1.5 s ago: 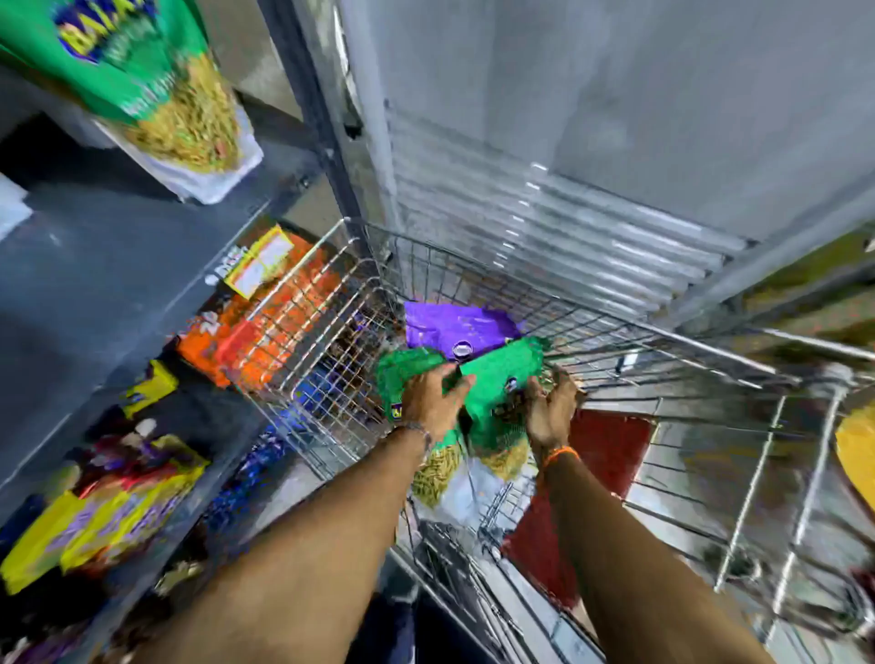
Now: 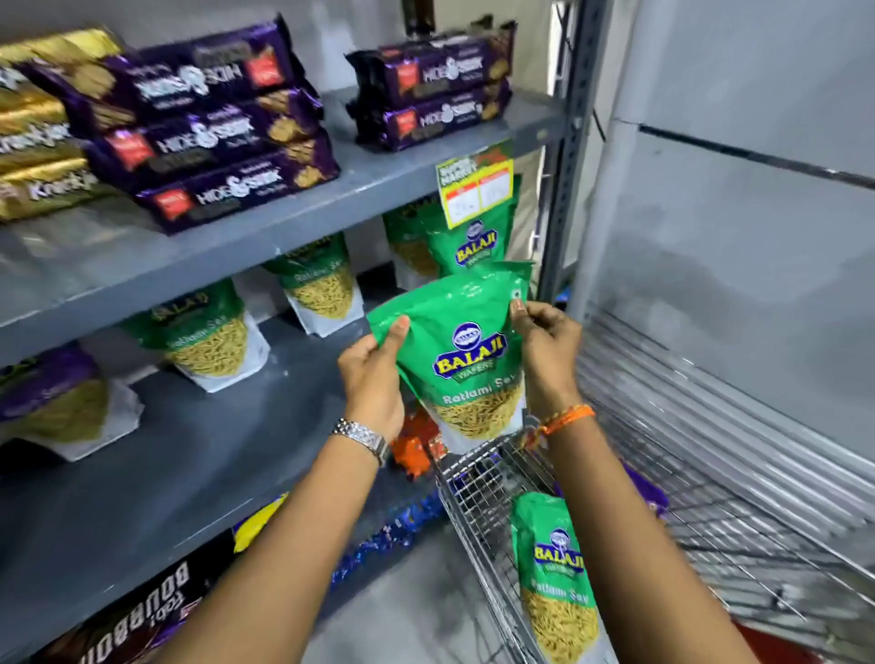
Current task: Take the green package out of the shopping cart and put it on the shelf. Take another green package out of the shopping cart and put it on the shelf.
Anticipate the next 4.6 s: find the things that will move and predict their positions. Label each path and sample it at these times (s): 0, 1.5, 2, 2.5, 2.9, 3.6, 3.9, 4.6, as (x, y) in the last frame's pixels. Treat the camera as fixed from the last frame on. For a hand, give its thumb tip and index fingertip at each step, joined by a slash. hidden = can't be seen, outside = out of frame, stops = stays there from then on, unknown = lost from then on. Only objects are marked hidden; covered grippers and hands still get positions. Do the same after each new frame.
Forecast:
green Balaji Ratlami Sev pouch: (462, 360) (363, 322) stops
green Balaji Ratlami Sev pouch: (556, 578) (556, 578) (556, 578) (563, 575) (575, 564) (454, 408) (298, 371) (245, 366)
left hand: (402, 322)/(404, 322) (394, 373)/(388, 361) (532, 472)/(524, 478) (532, 509)/(515, 501) (530, 506)/(522, 495) (366, 357)/(374, 348) (205, 324)/(198, 317) (156, 339)/(142, 322)
right hand: (505, 304)/(499, 308) (517, 350)/(508, 331) (618, 578)/(630, 565) (570, 624)/(587, 597) (584, 616)/(591, 586) (478, 439)/(479, 411) (347, 401)/(351, 376) (279, 384)/(294, 359)

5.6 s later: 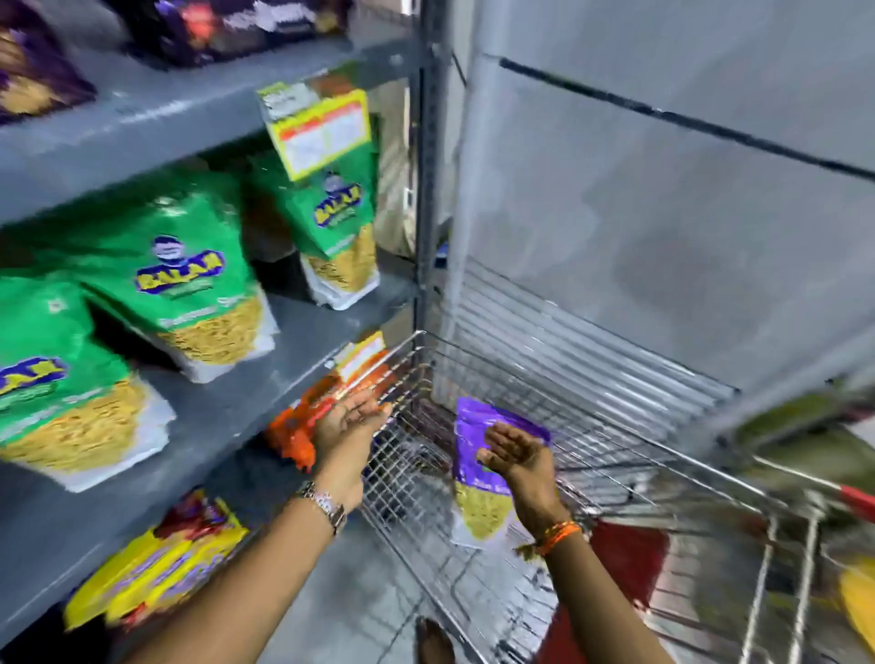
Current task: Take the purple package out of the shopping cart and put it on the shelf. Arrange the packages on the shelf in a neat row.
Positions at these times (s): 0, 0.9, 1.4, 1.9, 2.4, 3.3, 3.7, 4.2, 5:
green Balaji Ratlami Sev pouch: (48, 390) (48, 390) (48, 390) (48, 390) (48, 390) (48, 390) (48, 390) (48, 390) (29, 390)
purple Balaji Aloo Sev pouch: (488, 472) (495, 471) (467, 424) (20, 512) outside outside outside outside outside
left hand: (395, 418)/(384, 402) (476, 421)/(458, 430) (405, 379)/(403, 385) outside outside outside outside outside outside
right hand: (478, 459)/(495, 440) (494, 514)/(500, 494) (469, 473)/(471, 449) (130, 546)/(142, 484) outside outside outside outside outside/(117, 398)

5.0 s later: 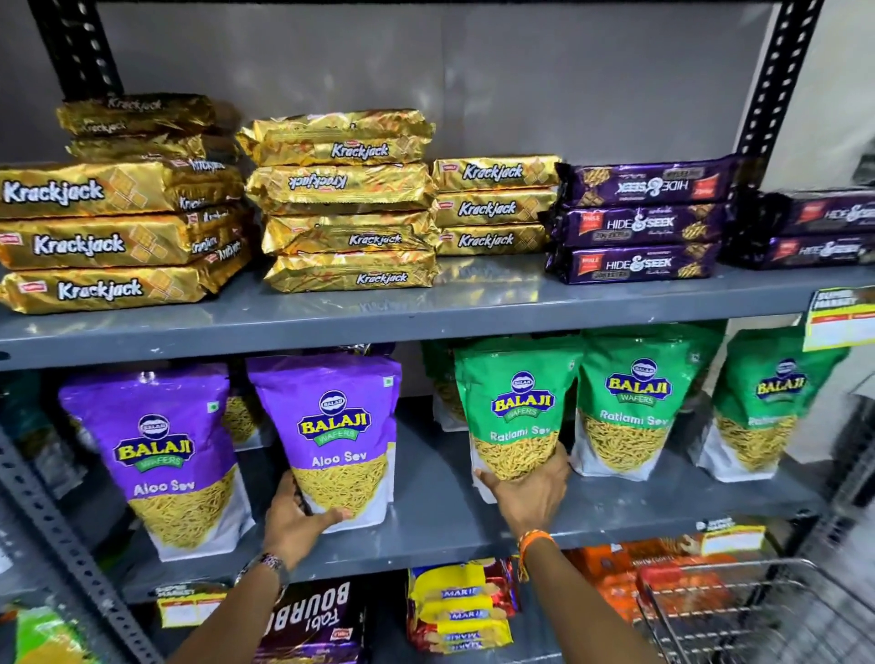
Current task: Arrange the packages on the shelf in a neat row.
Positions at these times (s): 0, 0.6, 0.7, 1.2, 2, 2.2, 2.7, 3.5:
green Balaji Ratlami Sev pouch: (517, 415) (501, 420) (501, 420) (493, 421) stops
left hand: (355, 517)/(319, 474) (503, 510)/(457, 441) (513, 501)/(472, 440) (508, 498)/(479, 450) (512, 494)/(476, 448) (512, 494)/(475, 449) (508, 496)/(474, 449) (484, 493)/(465, 451)
right hand: (472, 474)/(549, 447) (555, 393)/(539, 398) (552, 389)/(535, 397) (573, 443)/(668, 436) (585, 468)/(671, 436) (585, 470)/(672, 434) (583, 469)/(671, 435) (584, 459)/(675, 441)

